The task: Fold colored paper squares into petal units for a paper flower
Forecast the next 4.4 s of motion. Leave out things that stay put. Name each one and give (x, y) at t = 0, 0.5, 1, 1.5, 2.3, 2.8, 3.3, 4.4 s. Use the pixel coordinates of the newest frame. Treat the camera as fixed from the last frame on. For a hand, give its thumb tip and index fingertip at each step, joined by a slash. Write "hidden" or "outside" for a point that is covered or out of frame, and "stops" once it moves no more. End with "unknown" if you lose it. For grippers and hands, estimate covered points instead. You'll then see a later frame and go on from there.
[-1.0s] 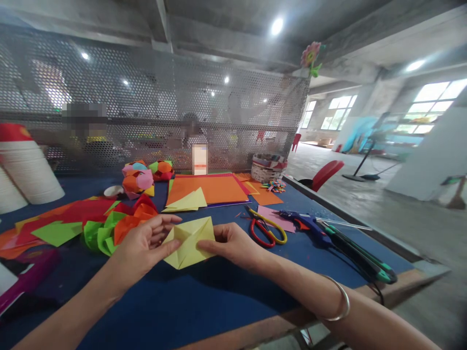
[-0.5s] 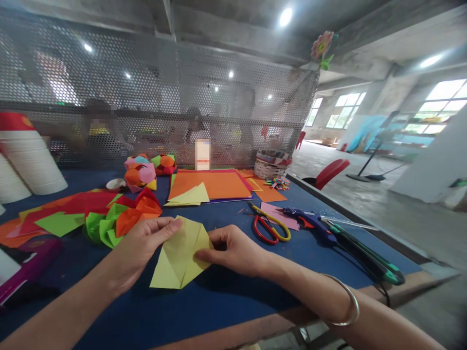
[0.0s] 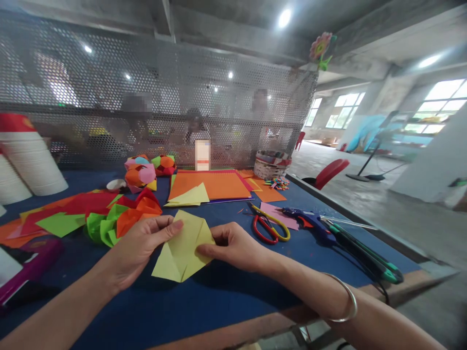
partly folded yellow paper square: (184, 247) (195, 226) (198, 226) (200, 226) (204, 225) (204, 229) (206, 229) (208, 235)
left hand: (192, 229)/(188, 231) (189, 229)/(186, 235) (193, 238)/(188, 240) (197, 241)/(191, 237) (191, 235)/(189, 217) (194, 235)/(196, 220) (193, 237)/(198, 217) (193, 239)/(198, 235)
right hand: (196, 251)/(199, 259) (201, 233)/(201, 242) (201, 235)/(198, 235) (202, 234)/(200, 230) (206, 234)/(201, 232) (204, 238)/(199, 235) (201, 232)/(199, 237) (203, 238)/(202, 240)

